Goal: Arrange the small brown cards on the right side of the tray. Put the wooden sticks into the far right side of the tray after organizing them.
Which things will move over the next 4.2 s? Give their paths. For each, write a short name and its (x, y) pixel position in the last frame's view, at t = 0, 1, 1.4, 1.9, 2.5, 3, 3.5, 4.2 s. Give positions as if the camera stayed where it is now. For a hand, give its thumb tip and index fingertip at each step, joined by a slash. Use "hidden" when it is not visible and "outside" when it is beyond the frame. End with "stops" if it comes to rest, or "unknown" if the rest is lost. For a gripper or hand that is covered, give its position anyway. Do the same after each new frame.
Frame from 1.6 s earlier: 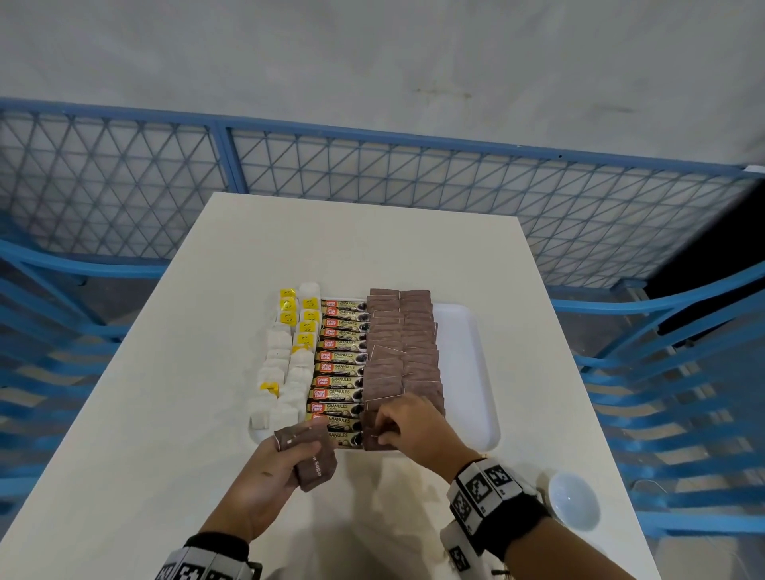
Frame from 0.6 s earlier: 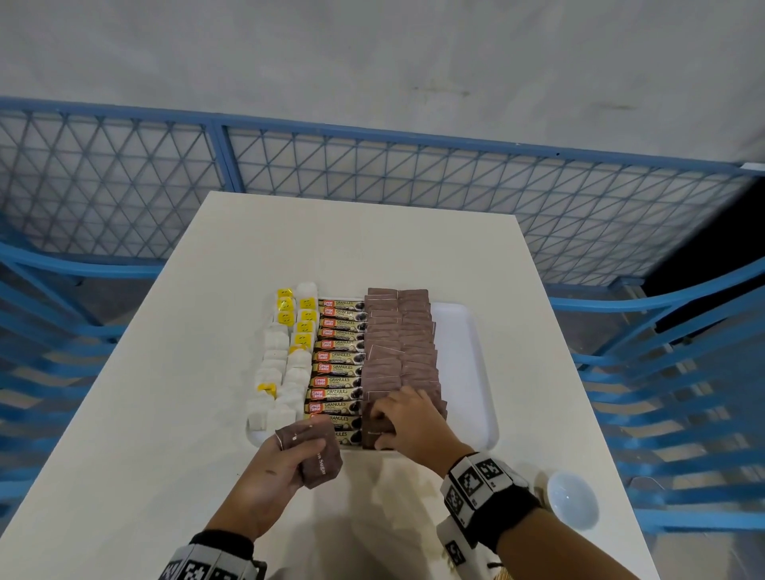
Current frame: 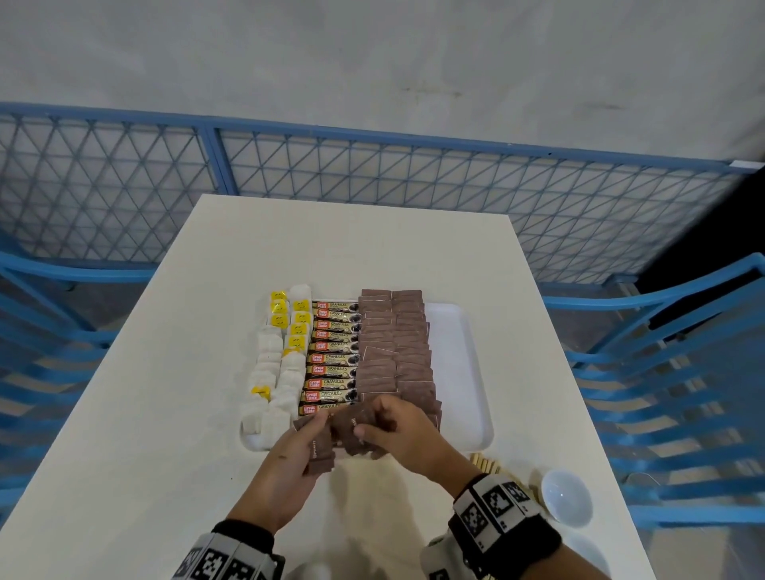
small stack of brown sugar packets: (335, 435) (372, 429) (381, 434) (382, 436) (378, 433) stops
brown sugar packet: (356, 427) (415, 435) (411, 436) (411, 438) (410, 433) (417, 434) stops
bundle of wooden sticks: (484, 466) (484, 466) (484, 466) (484, 466) (484, 466) (484, 466) (533, 540) (568, 551)
left hand: (329, 408)/(352, 402) (365, 432)/(367, 422) (380, 433)/(374, 422) (385, 434)/(377, 427) (366, 439)/(361, 430) (417, 479)/(421, 478) (475, 508)/(472, 480) (487, 494)/(474, 488)
right hand: (355, 431)/(366, 425) (416, 433)/(411, 418) (409, 438)/(406, 422) (408, 438)/(408, 427) (411, 423)/(417, 410) (439, 489)/(436, 479) (498, 524)/(530, 501) (489, 504)/(494, 494)

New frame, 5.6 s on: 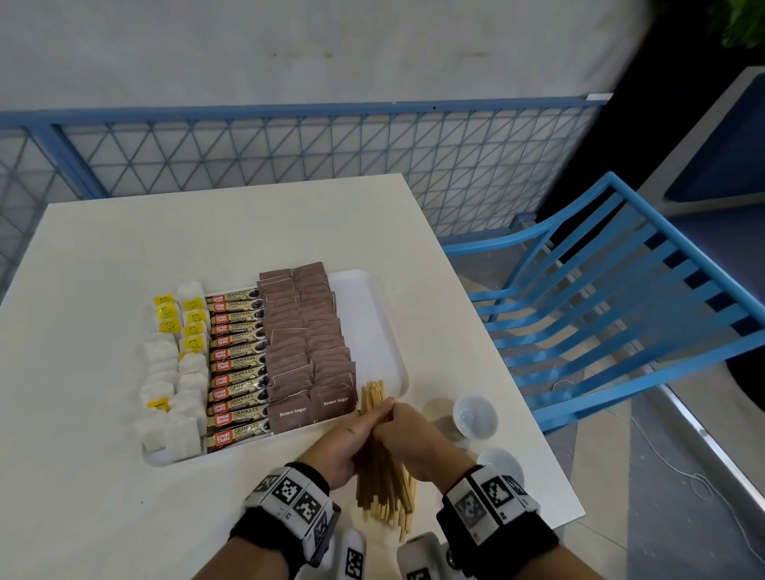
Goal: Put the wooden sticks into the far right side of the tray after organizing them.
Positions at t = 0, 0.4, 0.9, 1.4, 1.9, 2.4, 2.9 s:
bundle of wooden sticks: (379, 454) (366, 432) (353, 392) (337, 375) (291, 421) (236, 449) (219, 453)
left hand: (396, 397)/(396, 408) (375, 377)/(385, 390) (373, 349)/(367, 347) (359, 338)/(349, 329) (326, 381)/(323, 383) (276, 397)/(274, 408) (273, 395)/(272, 404)
right hand: (378, 426)/(360, 423) (375, 418)/(350, 400) (376, 366)/(375, 357) (389, 363)/(337, 394) (376, 436)/(428, 407) (397, 438)/(403, 427) (406, 444)/(415, 436)

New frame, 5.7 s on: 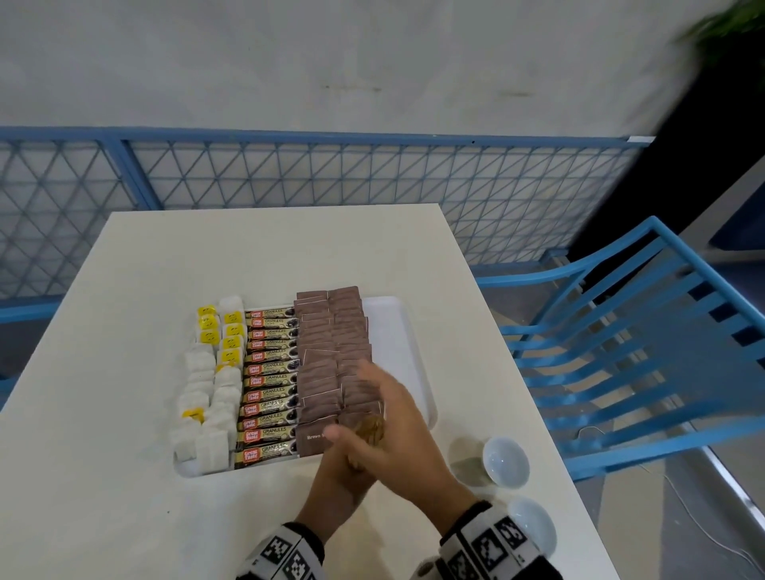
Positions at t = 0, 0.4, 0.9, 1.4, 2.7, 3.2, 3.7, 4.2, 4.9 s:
bundle of wooden sticks: (367, 437) (372, 420) (367, 384) (321, 395) (406, 360) (400, 367) stops
left hand: (402, 450)/(395, 436) (366, 430)/(372, 449) (334, 402)/(359, 390) (300, 396)/(324, 390) (383, 339)/(384, 346) (394, 341)/(404, 352) (397, 345)/(402, 356) (407, 361)/(405, 347) (429, 433)/(410, 400)
right hand: (328, 428)/(349, 368) (333, 420)/(332, 404) (334, 356)/(329, 375) (268, 389)/(276, 388) (385, 351)/(385, 354) (391, 361)/(391, 364) (400, 357)/(407, 362) (424, 334)/(418, 339) (415, 320)/(401, 302)

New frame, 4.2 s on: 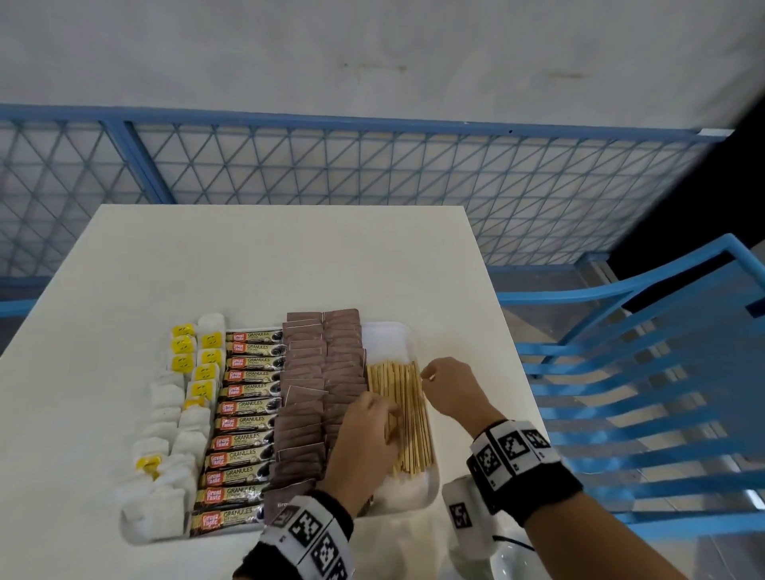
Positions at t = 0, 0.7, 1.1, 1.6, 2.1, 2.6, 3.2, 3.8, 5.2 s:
bundle of wooden sticks: (400, 416) (397, 416) (305, 291) stops
white tray of packets: (286, 422) (286, 422) (286, 422) (295, 417) (276, 397) (239, 338) (218, 297) (212, 293) (212, 293)
small white cup: (516, 562) (516, 562) hidden hidden hidden hidden hidden hidden (495, 541)
left hand: (405, 419)/(404, 399) (426, 510)/(407, 461) (284, 482)/(279, 474) (165, 575)/(135, 532) (131, 518)/(119, 501) (105, 431)/(94, 421) (98, 369)/(87, 364) (107, 387)/(103, 368) (513, 578)/(509, 491)
right hand: (430, 379)/(423, 382) (420, 360)/(406, 334) (422, 435)/(435, 421) (405, 513)/(422, 475) (383, 475)/(396, 448) (338, 400)/(355, 376) (308, 348)/(330, 329) (324, 365)/(342, 347) outside/(530, 575)

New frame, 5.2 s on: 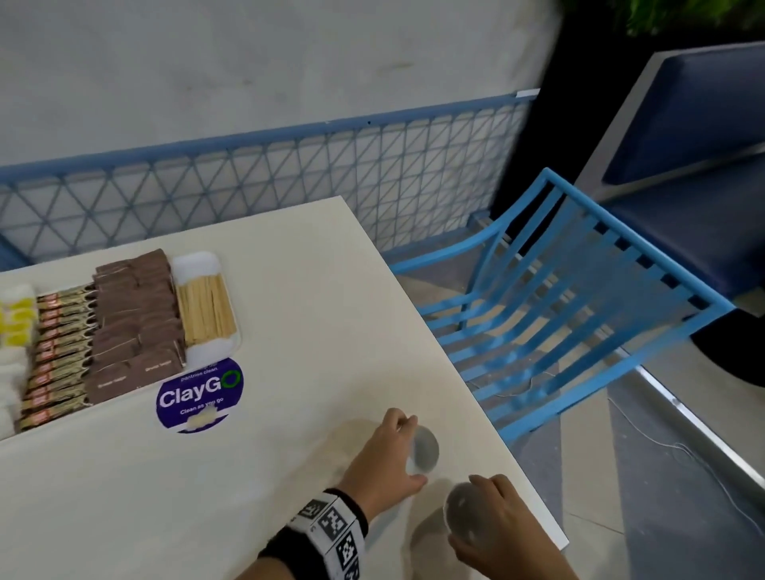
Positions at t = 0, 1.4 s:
small white cup: (421, 450) (250, 306)
small white cup: (467, 512) (245, 269)
left hand: (434, 467)/(419, 406) (264, 316)/(223, 290)
right hand: (430, 532)/(449, 461) (241, 285)/(247, 251)

